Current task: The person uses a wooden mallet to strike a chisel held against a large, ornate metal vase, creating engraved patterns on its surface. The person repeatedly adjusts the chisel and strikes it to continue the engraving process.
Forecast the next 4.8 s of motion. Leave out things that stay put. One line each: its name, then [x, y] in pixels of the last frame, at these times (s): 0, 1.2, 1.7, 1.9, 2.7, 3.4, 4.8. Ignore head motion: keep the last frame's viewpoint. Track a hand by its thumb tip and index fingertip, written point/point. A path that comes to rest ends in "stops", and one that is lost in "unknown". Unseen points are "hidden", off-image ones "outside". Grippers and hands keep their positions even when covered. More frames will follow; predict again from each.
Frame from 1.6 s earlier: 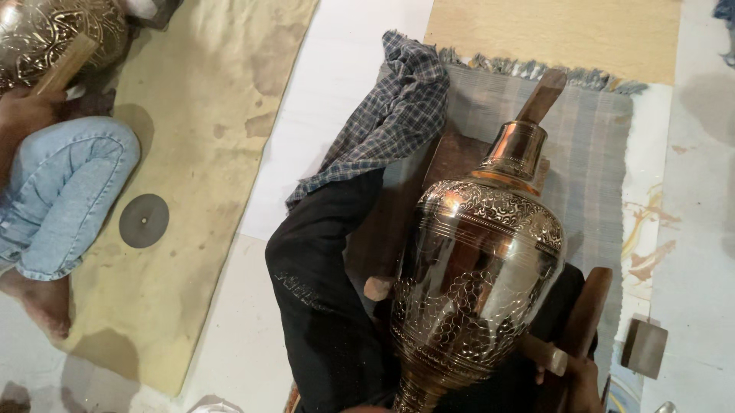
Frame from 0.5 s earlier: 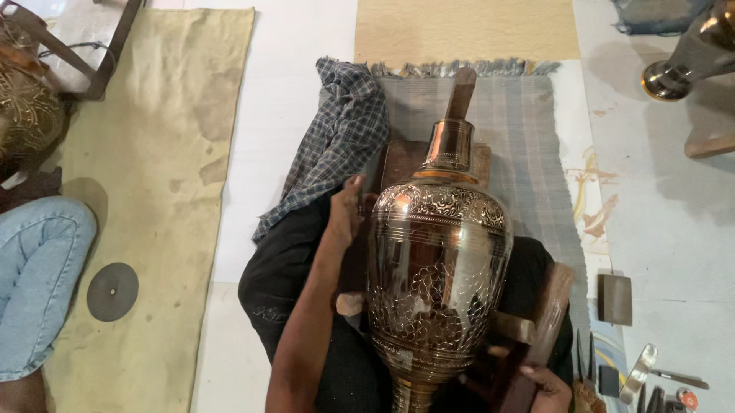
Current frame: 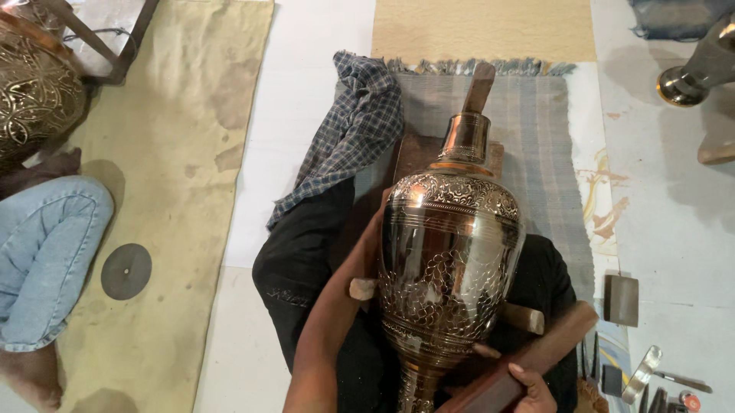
wooden mallet: [528, 365] [568, 358] [532, 305] [522, 311] [453, 276] [525, 278] [552, 311]
small metal chisel: hidden hidden [403, 277] [427, 275] [449, 280] [468, 284] [484, 297]
left hand: [404, 181]/[420, 181] [312, 278]/[266, 245] [409, 290]/[407, 276] [437, 283]/[432, 264] [426, 295]/[421, 281] [440, 291]/[461, 282] [452, 307]/[480, 290]
right hand: [517, 348]/[506, 339] [530, 371]/[533, 355] [522, 363]/[530, 337] [520, 363]/[548, 324] [533, 336]/[484, 268] [567, 349]/[572, 283] [564, 372]/[591, 323]

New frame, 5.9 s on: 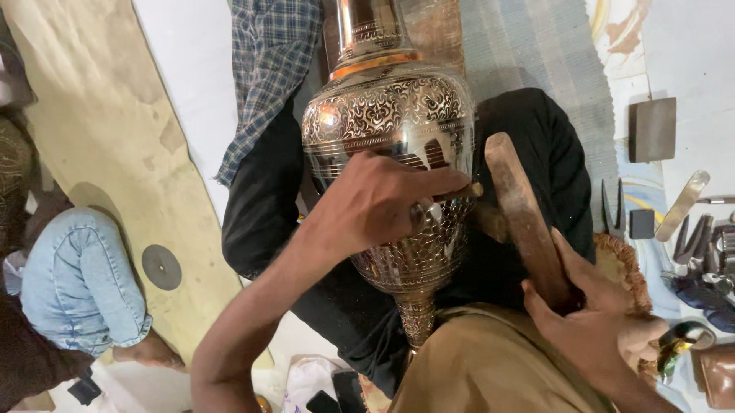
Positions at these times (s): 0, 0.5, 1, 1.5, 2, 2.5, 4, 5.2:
wooden mallet: [531, 227] [539, 226] [538, 181] [443, 164] [416, 183] [470, 187] [388, 197] [552, 273]
small metal chisel: [462, 192] [465, 208] [447, 196] [405, 203] [387, 211] [368, 219] hidden [460, 245]
left hand: [404, 198]/[462, 177] [410, 197]/[476, 195] [415, 220]/[441, 180] [392, 221]/[400, 203] [381, 224]/[389, 199] [385, 222]/[366, 209] [391, 230]/[391, 222] [406, 228]/[466, 233]
right hand: [531, 281]/[558, 231] [527, 274]/[556, 228] [554, 263]/[566, 198] [537, 223]/[504, 161] [543, 216]/[464, 158] [500, 247]/[503, 182] [523, 228]/[447, 175] [528, 282]/[554, 262]

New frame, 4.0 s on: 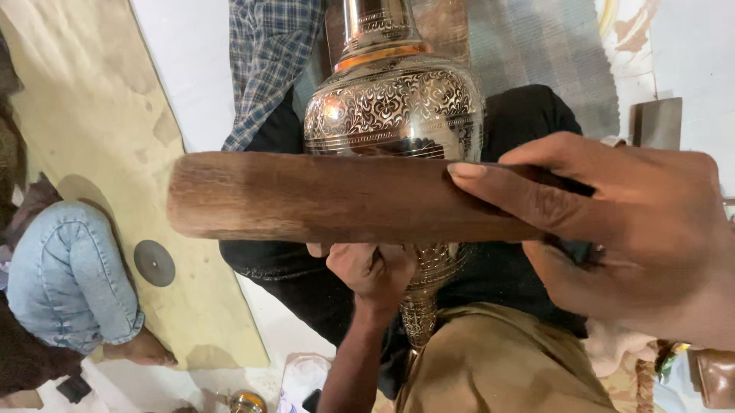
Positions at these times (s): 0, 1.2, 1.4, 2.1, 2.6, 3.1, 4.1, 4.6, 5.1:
wooden mallet: [390, 198] [557, 272] [539, 250] [536, 236] [476, 193] [396, 228] [463, 189] [385, 217] [440, 199]
small metal chisel: hidden [463, 245] [439, 210] [446, 227] [415, 215] [406, 216] [387, 218] hidden hidden
left hand: [392, 230]/[393, 221] [408, 227]/[469, 233] [396, 218]/[451, 199] [396, 231]/[448, 211] [383, 248]/[402, 207] [369, 242]/[372, 241] [377, 213]/[375, 203] [386, 222]/[377, 217] [389, 223]/[394, 212]
right hand: [530, 231]/[452, 178] [531, 281]/[559, 261] [522, 283]/[558, 247] [536, 285]/[560, 251] [532, 246]/[539, 177] [509, 248]/[395, 211] [510, 246]/[506, 182] [482, 232]/[403, 199] [488, 221]/[392, 188]

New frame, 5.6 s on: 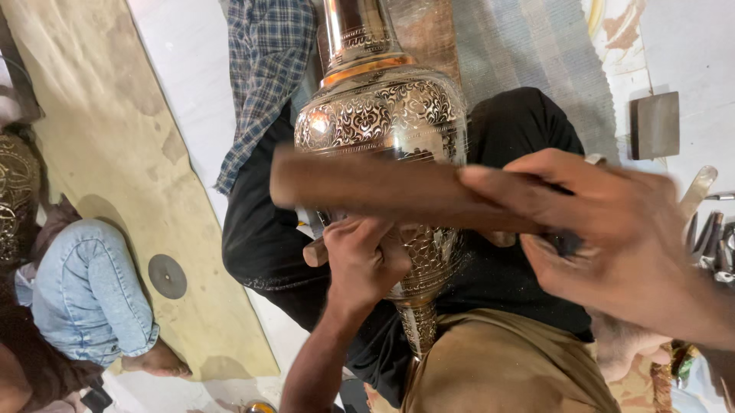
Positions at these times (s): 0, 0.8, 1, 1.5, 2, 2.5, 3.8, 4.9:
wooden mallet: [425, 193] [502, 231] [540, 237] [578, 267] [528, 212] [505, 206] [480, 167] [390, 194]
small metal chisel: hidden [441, 229] [455, 226] [457, 234] [450, 216] [402, 209] [391, 210] hidden
left hand: [383, 230]/[401, 211] [407, 232]/[455, 216] [406, 214]/[462, 209] [416, 211]/[469, 226] [391, 231]/[444, 199] [369, 224]/[405, 190] [369, 229]/[378, 205] [353, 233]/[336, 217]
right hand: [508, 232]/[471, 164] [526, 290]/[549, 246] [523, 278]/[563, 236] [515, 285]/[528, 271] [549, 272]/[579, 224] [537, 262]/[544, 205] [542, 229]/[486, 158] [456, 221]/[360, 172]

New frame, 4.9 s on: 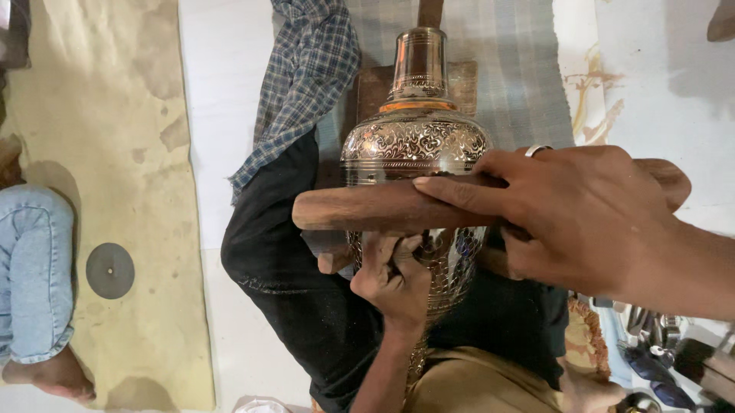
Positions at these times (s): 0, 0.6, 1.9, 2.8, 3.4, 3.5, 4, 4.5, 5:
wooden mallet: [454, 203] [420, 205] [545, 257] [583, 273] [481, 206] [466, 181] [497, 215] [502, 220] [517, 264]
small metal chisel: hidden hidden [478, 231] [476, 245] [420, 225] [417, 224] [434, 214] [438, 222] [460, 233]
left hand: [394, 239]/[386, 220] [399, 237]/[398, 218] [428, 235]/[484, 223] [427, 240]/[488, 234] [407, 227]/[424, 203] [399, 237]/[415, 212] [422, 226]/[437, 202] [422, 251]/[453, 203] [424, 244]/[472, 217]
right hand: [507, 235]/[432, 180] [509, 229]/[404, 190] [541, 310]/[578, 273] [543, 314]/[576, 271] [579, 252]/[515, 184] [568, 240]/[501, 166] [524, 280]/[530, 222] [563, 276]/[551, 217] [539, 312]/[569, 264]

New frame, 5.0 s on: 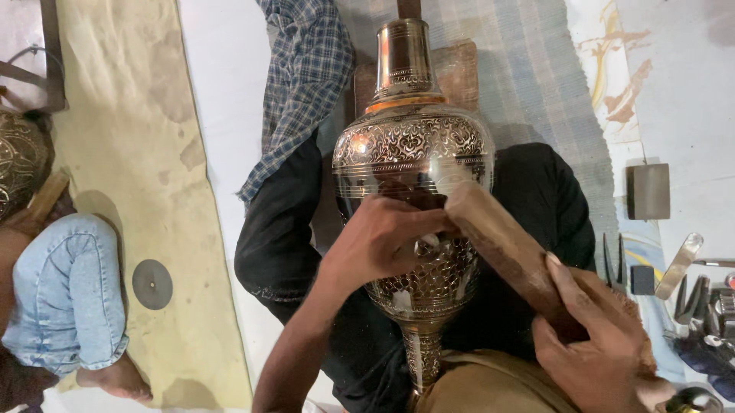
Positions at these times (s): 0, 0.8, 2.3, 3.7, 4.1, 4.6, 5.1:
wooden mallet: [517, 258] [609, 308] [417, 191] [531, 196] [428, 187] [416, 204] [469, 200]
small metal chisel: [448, 233] [472, 241] [397, 221] [437, 204] [393, 223] [404, 227] [413, 230]
left hand: [413, 246]/[458, 215] [440, 224]/[488, 236] [390, 244]/[381, 209] [407, 226]/[430, 192] [389, 233]/[386, 206] [388, 247]/[385, 226] [404, 232]/[408, 219]
right hand: [544, 308]/[572, 254] [545, 341]/[586, 313] [507, 227]/[418, 155] [581, 260]/[563, 174] [536, 224]/[458, 166] [519, 235]/[409, 183] [584, 238]/[504, 176]

